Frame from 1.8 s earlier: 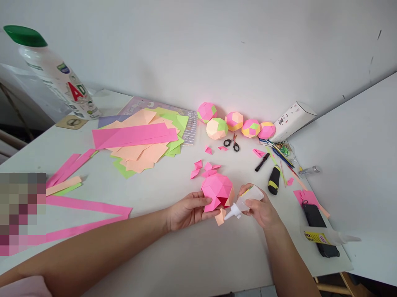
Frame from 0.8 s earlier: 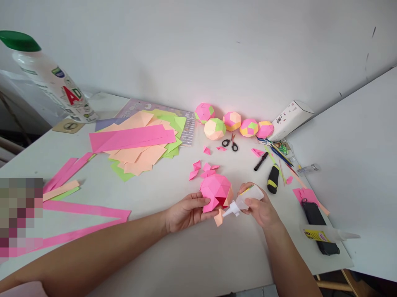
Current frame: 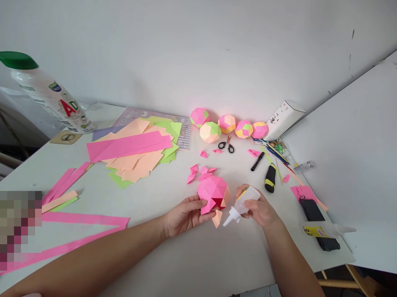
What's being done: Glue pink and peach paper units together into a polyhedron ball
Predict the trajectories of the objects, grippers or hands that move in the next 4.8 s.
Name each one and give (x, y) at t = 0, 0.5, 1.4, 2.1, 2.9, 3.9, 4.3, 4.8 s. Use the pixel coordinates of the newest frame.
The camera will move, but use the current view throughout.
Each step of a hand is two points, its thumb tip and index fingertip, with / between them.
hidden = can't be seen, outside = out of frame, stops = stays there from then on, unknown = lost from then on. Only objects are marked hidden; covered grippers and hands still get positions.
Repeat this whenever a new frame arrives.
small white glue bottle with nozzle: (246, 201) (248, 202) (251, 207) (259, 173) (248, 176) stops
right hand: (243, 202)/(240, 197) (243, 206)/(242, 197) (245, 214)/(243, 204) (256, 176)/(259, 170) (255, 187)/(265, 170) (221, 211)/(224, 219) (223, 207)/(227, 217) (221, 208)/(226, 218)

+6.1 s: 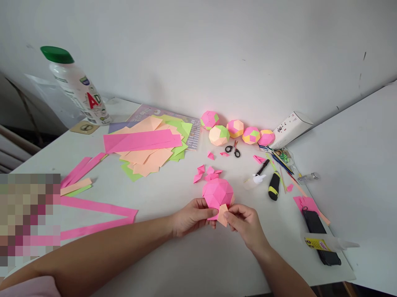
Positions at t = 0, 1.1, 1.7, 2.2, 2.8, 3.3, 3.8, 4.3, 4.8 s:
pink and peach paper polyhedron ball: (218, 196) (214, 196) (220, 201) (218, 204) (217, 212) stops
left hand: (219, 212)/(224, 212) (222, 215)/(223, 217) (220, 222)/(206, 236) (215, 206)/(217, 181) (218, 234)/(223, 192) (219, 231)/(223, 194) stops
right hand: (224, 212)/(227, 220) (223, 211)/(221, 219) (234, 208)/(241, 217) (233, 209)/(233, 213) (232, 213)/(232, 217) (233, 208)/(234, 213) (233, 209)/(237, 214) (234, 210)/(235, 213) (234, 208)/(234, 210)

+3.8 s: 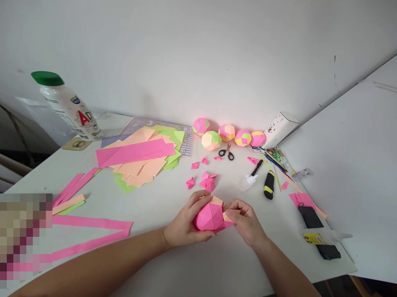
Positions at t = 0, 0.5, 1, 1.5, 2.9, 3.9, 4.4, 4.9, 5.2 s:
pink and peach paper polyhedron ball: (210, 214) (210, 215) (210, 214) (210, 215) (215, 209) (215, 209) (216, 212) stops
right hand: (227, 211)/(231, 216) (227, 211)/(229, 214) (227, 210)/(228, 212) (226, 209)/(231, 215) (223, 213)/(225, 219) (224, 213)/(224, 216) (224, 211)/(224, 216) (223, 213)/(222, 215) (225, 210)/(226, 204)

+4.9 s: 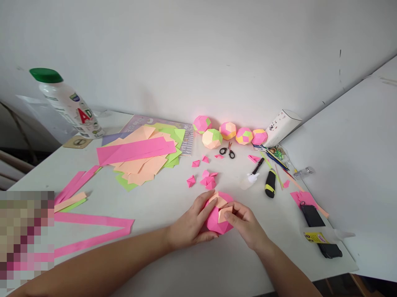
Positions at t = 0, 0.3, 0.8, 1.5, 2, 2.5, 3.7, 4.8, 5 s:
pink and peach paper polyhedron ball: (219, 212) (219, 210) (219, 211) (218, 211) (218, 210) (219, 211) (223, 204) (226, 217) (226, 214)
left hand: (217, 237)/(219, 198) (217, 233)/(218, 196) (218, 235)/(220, 200) (218, 234)/(222, 202) (219, 233)/(222, 203) (218, 234)/(219, 198) (204, 195)/(212, 193) (218, 232)/(219, 195) (217, 231)/(216, 195)
right hand: (225, 211)/(223, 213) (226, 208)/(227, 203) (224, 211)/(228, 206) (223, 213)/(227, 208) (220, 219)/(227, 206) (221, 215)/(224, 204) (245, 193)/(230, 187) (232, 221)/(226, 206) (228, 219)/(223, 209)

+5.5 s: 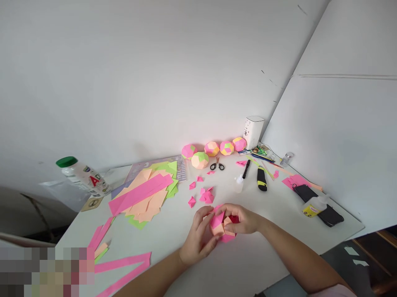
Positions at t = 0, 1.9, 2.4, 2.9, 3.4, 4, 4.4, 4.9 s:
pink and peach paper polyhedron ball: (223, 224) (222, 223) (219, 222) (217, 218) (215, 221) (211, 224) stops
small white glue bottle with nozzle: (239, 183) (239, 183) (239, 183) (237, 181) (244, 179) (228, 186) (224, 189) (224, 189)
left hand: (216, 234)/(216, 213) (224, 245)/(213, 205) (219, 237)/(211, 206) (217, 232)/(210, 202) (209, 221)/(209, 200) (200, 210)/(212, 203) (202, 213)/(213, 205) (202, 213)/(213, 205)
right hand: (226, 228)/(216, 216) (222, 210)/(219, 202) (246, 185)/(248, 180) (232, 188)/(234, 179) (242, 185)/(245, 173) (220, 187)/(226, 180) (216, 190)/(221, 182) (217, 189)/(221, 183)

